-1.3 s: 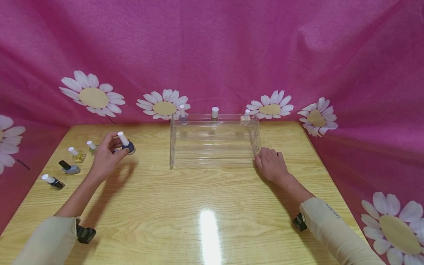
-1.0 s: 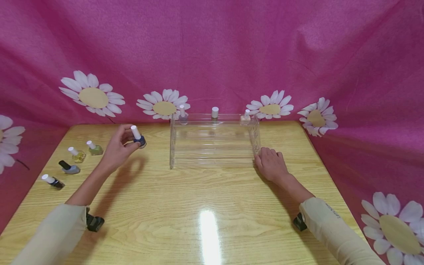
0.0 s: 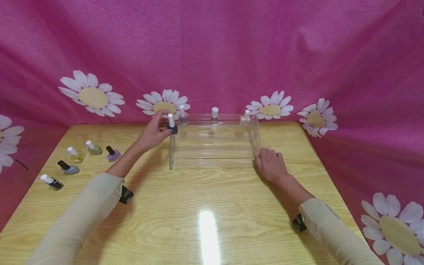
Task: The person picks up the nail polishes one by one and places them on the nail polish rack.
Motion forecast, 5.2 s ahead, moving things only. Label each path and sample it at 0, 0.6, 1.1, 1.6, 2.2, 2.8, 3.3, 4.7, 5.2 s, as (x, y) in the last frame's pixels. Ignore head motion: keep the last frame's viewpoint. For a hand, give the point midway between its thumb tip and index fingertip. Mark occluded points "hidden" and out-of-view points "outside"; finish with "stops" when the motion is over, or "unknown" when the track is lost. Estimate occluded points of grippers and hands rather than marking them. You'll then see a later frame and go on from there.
navy nail polish with white cap: (172, 125) (180, 124) (183, 126) stops
left hand: (176, 123) (185, 122) (187, 126) (187, 128) (186, 126) (156, 128) (124, 138) (122, 151) (123, 150)

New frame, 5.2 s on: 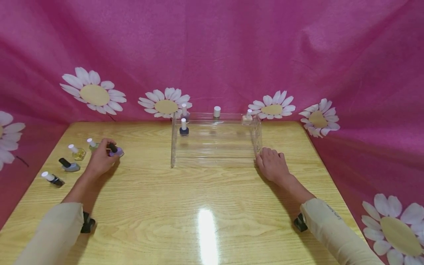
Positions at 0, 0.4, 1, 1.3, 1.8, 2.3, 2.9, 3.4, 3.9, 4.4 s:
lavender nail polish with black cap: (115, 150) (121, 145) (139, 140) (149, 139) (172, 135) (193, 132) (211, 128) (214, 125) (216, 125) (217, 128)
left hand: (125, 148) (131, 144) (148, 140) (158, 139) (179, 136) (199, 133) (215, 129) (218, 126) stops

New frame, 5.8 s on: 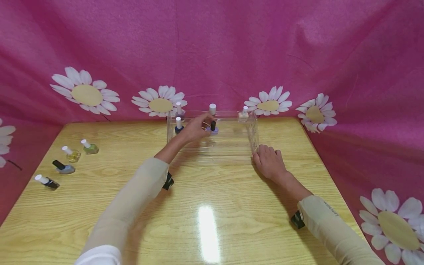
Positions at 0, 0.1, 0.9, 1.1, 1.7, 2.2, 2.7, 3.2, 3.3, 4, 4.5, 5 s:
black nail polish with white cap: (47, 182) (47, 182) (47, 182) (47, 182) (47, 182) (47, 182) (47, 182) (47, 182) (47, 182) (46, 181) (44, 181) (50, 173)
left hand: (215, 127) (214, 127) (176, 130) (160, 135) (98, 154) (60, 168) (47, 172) (54, 177) (56, 178) (61, 177) (56, 178) (63, 168)

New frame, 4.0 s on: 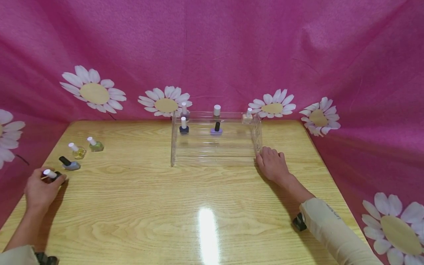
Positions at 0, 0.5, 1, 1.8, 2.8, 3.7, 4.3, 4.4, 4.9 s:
black nail polish with white cap: (54, 176) (53, 176) (59, 168) (105, 146) (176, 138) (230, 131) (246, 128) stops
left hand: (67, 174) (62, 174) (69, 165) (114, 146) (181, 138) (233, 132) (249, 127) stops

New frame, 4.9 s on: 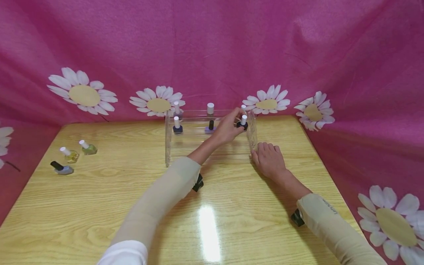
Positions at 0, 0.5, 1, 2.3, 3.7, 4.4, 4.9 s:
left hand: (245, 122) (245, 122) (246, 122) (247, 125) (206, 132) (137, 138) (84, 147)

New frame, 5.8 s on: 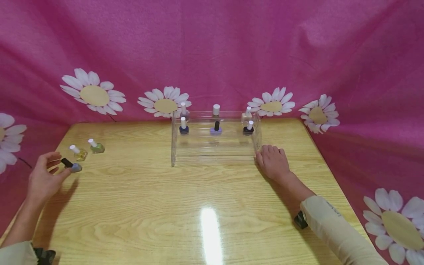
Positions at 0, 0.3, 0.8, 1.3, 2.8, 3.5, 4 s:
gray-blue nail polish with black cap: (72, 166) (72, 166) (72, 166) (73, 166) (118, 147) (153, 142) (168, 140)
left hand: (75, 159) (76, 160) (81, 160) (82, 162) (126, 146) (160, 142) (174, 140)

